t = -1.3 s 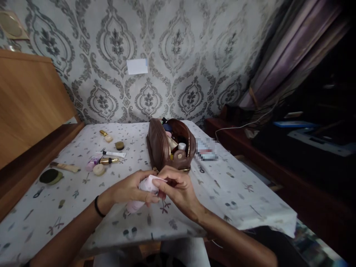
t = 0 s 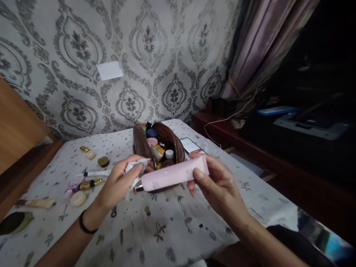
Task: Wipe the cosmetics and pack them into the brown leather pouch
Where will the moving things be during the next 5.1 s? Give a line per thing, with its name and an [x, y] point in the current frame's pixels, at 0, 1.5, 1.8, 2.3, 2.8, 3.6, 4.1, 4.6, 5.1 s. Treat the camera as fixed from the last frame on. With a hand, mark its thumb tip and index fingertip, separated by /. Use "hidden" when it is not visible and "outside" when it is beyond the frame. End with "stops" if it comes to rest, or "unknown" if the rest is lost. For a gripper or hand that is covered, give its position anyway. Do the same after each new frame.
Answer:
pink cosmetic tube: [172, 175] [149, 138] [148, 141] [148, 144] [151, 143] [150, 140] [151, 141] [152, 137] [152, 137]
white wipe: [135, 168] [138, 153] [137, 151] [136, 152] [142, 151] [137, 159] [138, 162] [121, 177] [133, 194]
left hand: [144, 162]/[146, 160] [133, 157]/[148, 151] [132, 158]/[147, 152] [130, 160]/[147, 152] [134, 158]/[153, 149] [132, 161]/[151, 147] [136, 162]/[154, 145] [126, 173]/[130, 171] [140, 188]/[132, 200]
right hand: [195, 169]/[188, 158] [154, 132]/[150, 133] [153, 135]/[146, 133] [150, 138]/[144, 135] [147, 130]/[145, 133] [153, 133]/[148, 133] [149, 130]/[146, 130] [188, 171]/[181, 175] [169, 214]/[173, 229]

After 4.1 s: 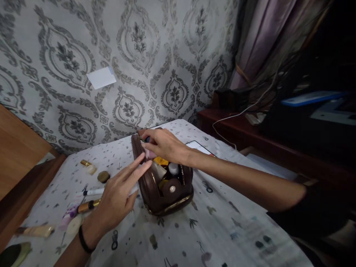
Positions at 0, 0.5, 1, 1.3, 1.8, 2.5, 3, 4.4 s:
white wipe: [133, 187] [115, 206] [133, 223] [132, 221] [73, 193] hidden hidden hidden
left hand: [132, 185]/[151, 163] [121, 200]/[126, 195] [141, 214]/[132, 231] [138, 215]/[137, 223] [74, 193]/[82, 184] [82, 198]/[91, 192] [57, 203]/[70, 193] [77, 191]/[85, 182]
right hand: [145, 144]/[142, 143] [197, 200]/[188, 204] [177, 257]/outside [142, 261]/outside [91, 229]/[97, 235] [86, 236]/[98, 240] [85, 237]/[97, 240] [90, 235]/[98, 241]

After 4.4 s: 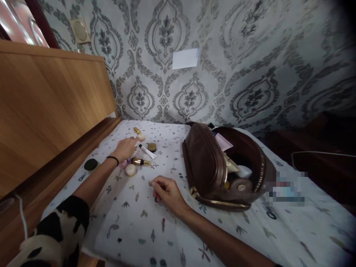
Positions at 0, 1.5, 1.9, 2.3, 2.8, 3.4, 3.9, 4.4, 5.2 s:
white wipe: hidden [158, 164] [168, 172] [171, 173] [164, 169] [166, 173] [150, 169] [154, 178] [152, 174]
slim beige tube with metallic cap: hidden [164, 152] [173, 158] [179, 157] [169, 160] [171, 160] [158, 172] [160, 166] [158, 166]
left hand: [135, 148]/[139, 144] [162, 159]/[160, 156] [173, 178]/[169, 158] [172, 173]/[174, 173] [167, 166]/[168, 168] [169, 172]/[167, 163] [156, 154]/[151, 150] [165, 164]/[162, 161] [160, 158]/[160, 156]
right hand: [149, 182]/[151, 190] [163, 169]/[157, 161] [170, 174]/[167, 168] [174, 172]/[171, 165] [174, 173]/[170, 164] [166, 179]/[170, 173] [161, 189]/[159, 182] [161, 183]/[162, 182] [160, 185]/[163, 180]

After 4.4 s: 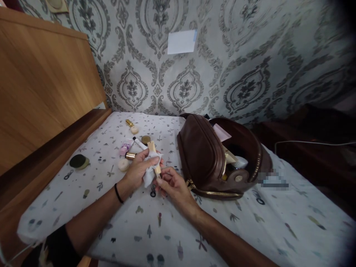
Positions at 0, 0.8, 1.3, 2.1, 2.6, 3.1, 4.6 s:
white wipe: [150, 172] [147, 168] [146, 169] [151, 171] [156, 182] [144, 183] [140, 167]
slim beige tube with metallic cap: [155, 159] [153, 159] [152, 161] [155, 149] [175, 169] [173, 167] [158, 163]
left hand: [161, 157]/[158, 154] [155, 151]/[155, 148] [154, 149]/[155, 150] [163, 161]/[164, 161] [167, 167]/[161, 183] [161, 173]/[162, 181] [151, 150]/[148, 152]
right hand: [157, 177]/[158, 176] [156, 180]/[159, 173] [160, 177]/[158, 180] [163, 172]/[162, 170] [172, 167]/[164, 167] [177, 164]/[167, 163] [164, 161]/[161, 161]

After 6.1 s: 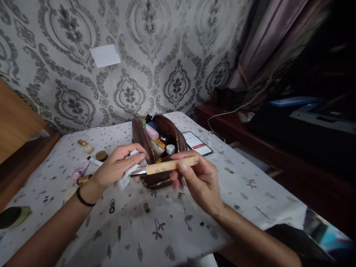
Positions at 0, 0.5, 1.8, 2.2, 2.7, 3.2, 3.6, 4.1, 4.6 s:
slim beige tube with metallic cap: [167, 166] [195, 131] hidden hidden hidden hidden hidden hidden hidden
left hand: [149, 154]/[146, 158] [141, 140]/[153, 142] [128, 148]/[143, 141] [128, 147]/[142, 141] [129, 149]/[143, 140] [132, 146]/[147, 140] [135, 146]/[149, 140] [133, 146]/[147, 138] [106, 173]/[111, 175]
right hand: [179, 161]/[171, 158] [208, 126]/[201, 128] unknown

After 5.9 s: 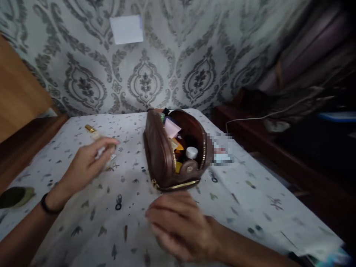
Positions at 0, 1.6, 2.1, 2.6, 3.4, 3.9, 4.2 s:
white wipe: [103, 152] [170, 182] [115, 180] [78, 179] [122, 197] [124, 191] [124, 208]
small round cream jar: [78, 180] [78, 180] [78, 180] [96, 185] [133, 195] [132, 194] [131, 199]
left hand: [114, 148]/[120, 145] [171, 181]/[180, 175] [107, 173]/[112, 172] [83, 176]/[82, 170] [123, 187]/[130, 190] [124, 190]/[134, 182] [122, 177]/[137, 179]

